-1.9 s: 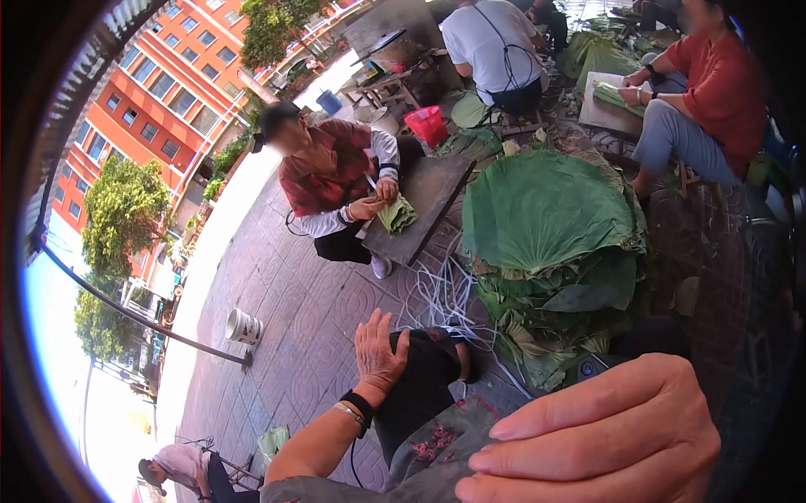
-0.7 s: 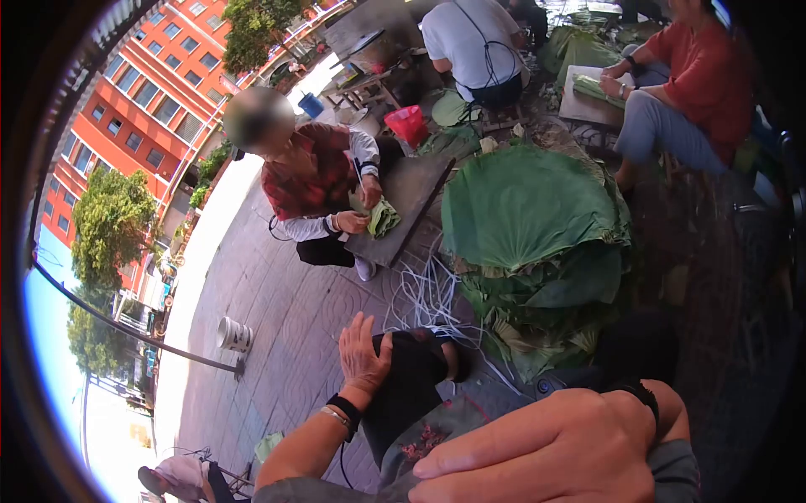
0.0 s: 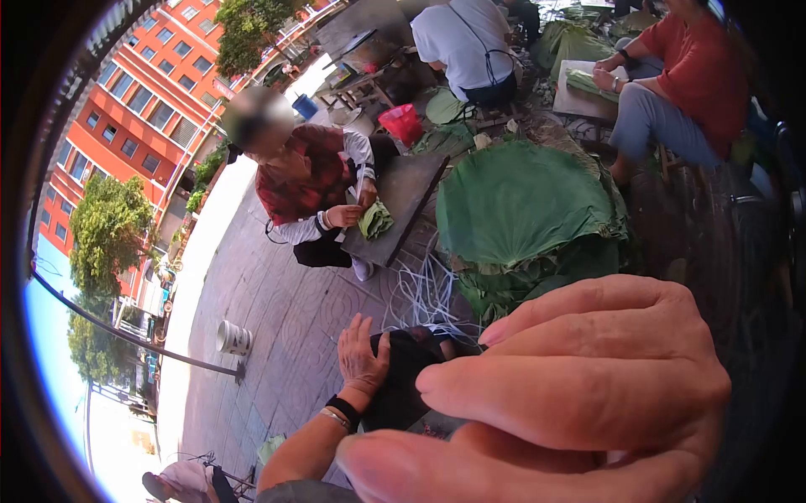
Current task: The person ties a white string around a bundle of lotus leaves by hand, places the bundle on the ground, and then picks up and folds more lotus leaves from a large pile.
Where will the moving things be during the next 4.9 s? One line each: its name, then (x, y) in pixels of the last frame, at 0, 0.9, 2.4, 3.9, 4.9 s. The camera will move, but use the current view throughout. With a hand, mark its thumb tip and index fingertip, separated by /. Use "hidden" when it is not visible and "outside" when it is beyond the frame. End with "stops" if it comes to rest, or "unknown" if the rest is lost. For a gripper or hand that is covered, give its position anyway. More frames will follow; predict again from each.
right hand: (459, 449)/(457, 416) outside/(517, 489) (509, 458)/(531, 398) (473, 480)/(472, 459) (496, 486)/(491, 463)

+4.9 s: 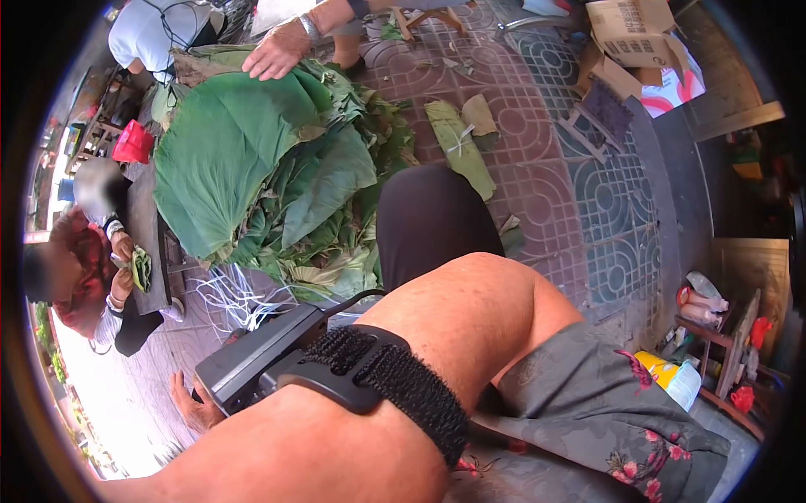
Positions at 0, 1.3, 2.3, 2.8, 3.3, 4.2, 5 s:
bundle of lotus leaves: (460, 148) (460, 148) (460, 148) (460, 148) (460, 148) (453, 149) (313, 326)
white string: (463, 138) (463, 138) (463, 138) (463, 138) (463, 138) hidden (273, 333)
left hand: (193, 380)/(177, 373) (195, 379)/(181, 375) (197, 377)/(190, 377) (199, 379)/(196, 379) (198, 381)/(194, 380) (203, 374)/(188, 366) (284, 344)/(221, 282)

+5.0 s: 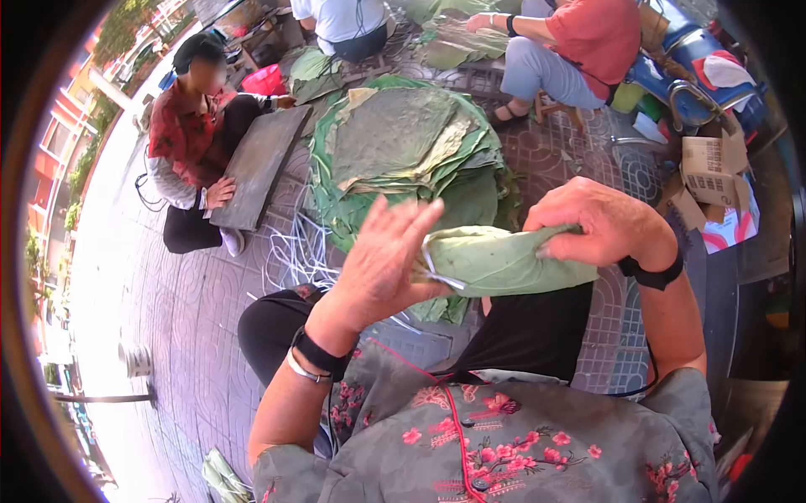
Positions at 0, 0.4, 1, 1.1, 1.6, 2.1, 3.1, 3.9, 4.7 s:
bundle of lotus leaves: (504, 260) (398, 228) (375, 219) (371, 222) (369, 228) (376, 222) (384, 214) (391, 213) (399, 198)
white string: (432, 269) (395, 244) (385, 237) (381, 240) (385, 259) (386, 243) (382, 226) (361, 228) (250, 242)
left hand: (436, 282)/(439, 206) (399, 252)/(399, 237) (376, 266)/(373, 272) (382, 271)/(372, 279) (390, 288)/(389, 308) (386, 284)/(375, 289) (394, 285)/(395, 294) (323, 252)/(329, 252) (234, 252)/(229, 254)
right hand: (551, 251)/(536, 239) (448, 180)/(469, 142) (401, 246)/(398, 227) (398, 251)/(396, 232) (397, 247)/(396, 230) (398, 240)/(398, 224) (406, 231)/(409, 216) (411, 223)/(402, 217) (421, 214)/(416, 204)

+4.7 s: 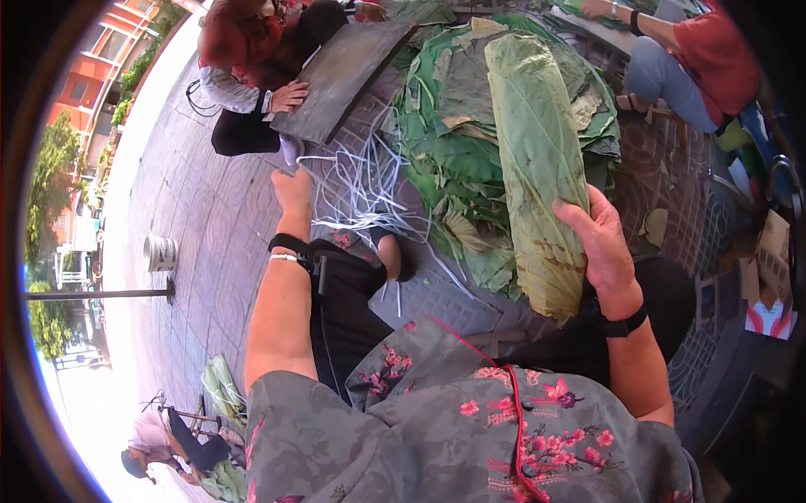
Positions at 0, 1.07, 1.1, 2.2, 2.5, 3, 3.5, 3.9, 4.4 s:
bundle of lotus leaves: (539, 174) (503, 116) (501, 114) (514, 112) (505, 118) (517, 131) (542, 61) (518, 71) (518, 71)
left hand: (293, 167)/(287, 168) (460, 94)/(488, 96) (456, 93)/(483, 95) (449, 105)/(471, 109) (440, 105)/(465, 105) (439, 100)/(464, 103) (427, 46)/(451, 40) (444, 71)/(408, 47) (435, 85)/(398, 84)
right hand: (561, 203)/(553, 185) (527, 125)/(524, 99) (535, 123)/(525, 103) (588, 90)/(585, 76) (532, 152)/(559, 94) (585, 128)/(585, 122) (663, 83)/(661, 77) (595, 79)/(605, 67) (568, 98)/(588, 90)

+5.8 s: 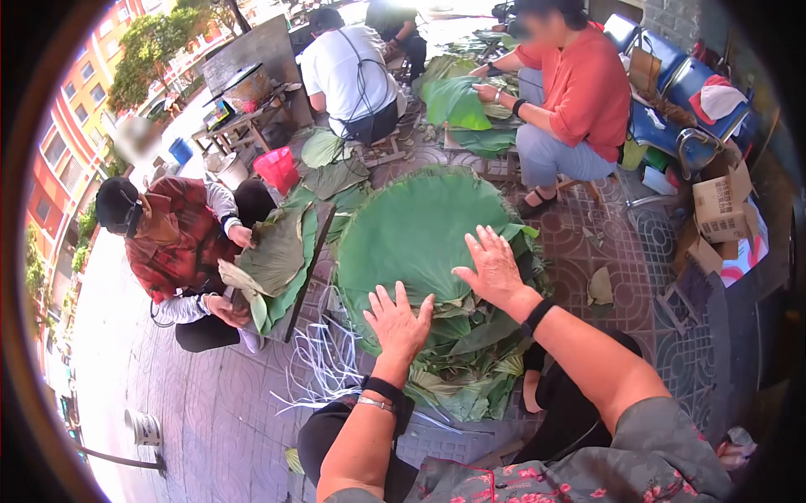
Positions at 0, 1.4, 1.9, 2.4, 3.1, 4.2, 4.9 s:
left hand: (432, 300)/(394, 282) (456, 318)/(428, 286) (469, 320)/(458, 288) (468, 323)/(458, 291) (465, 332)/(459, 313) (442, 314)/(447, 315) (438, 311)/(452, 319)
right hand: (457, 270)/(470, 232) (460, 321)/(459, 301) (480, 312)/(471, 296) (478, 319)/(471, 301) (447, 330)/(422, 311) (420, 332)/(414, 322) (418, 326)/(413, 320)

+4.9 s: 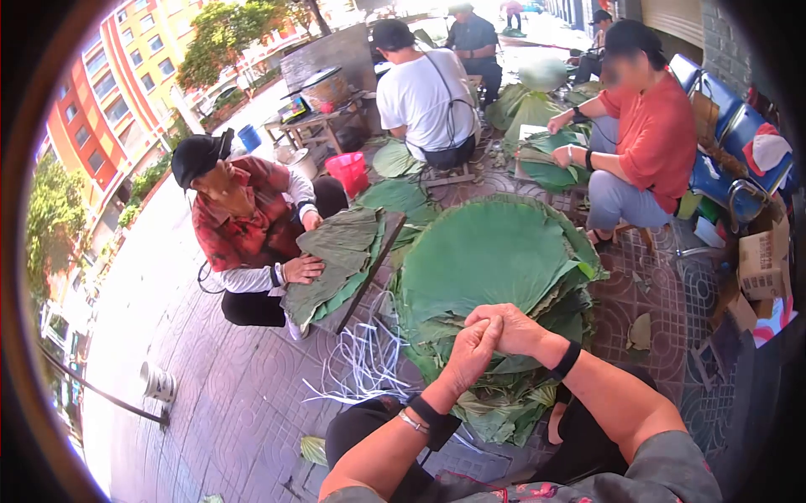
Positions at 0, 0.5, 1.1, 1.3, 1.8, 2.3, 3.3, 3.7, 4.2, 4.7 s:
left hand: (498, 321)/(508, 332) (499, 318)/(495, 331) (503, 324)/(498, 328) (502, 322)/(497, 328) (495, 319)/(496, 327) (500, 321)/(502, 328) (493, 318)/(500, 320) (490, 315)/(501, 316) (497, 320)/(503, 329) (500, 322)/(504, 331)

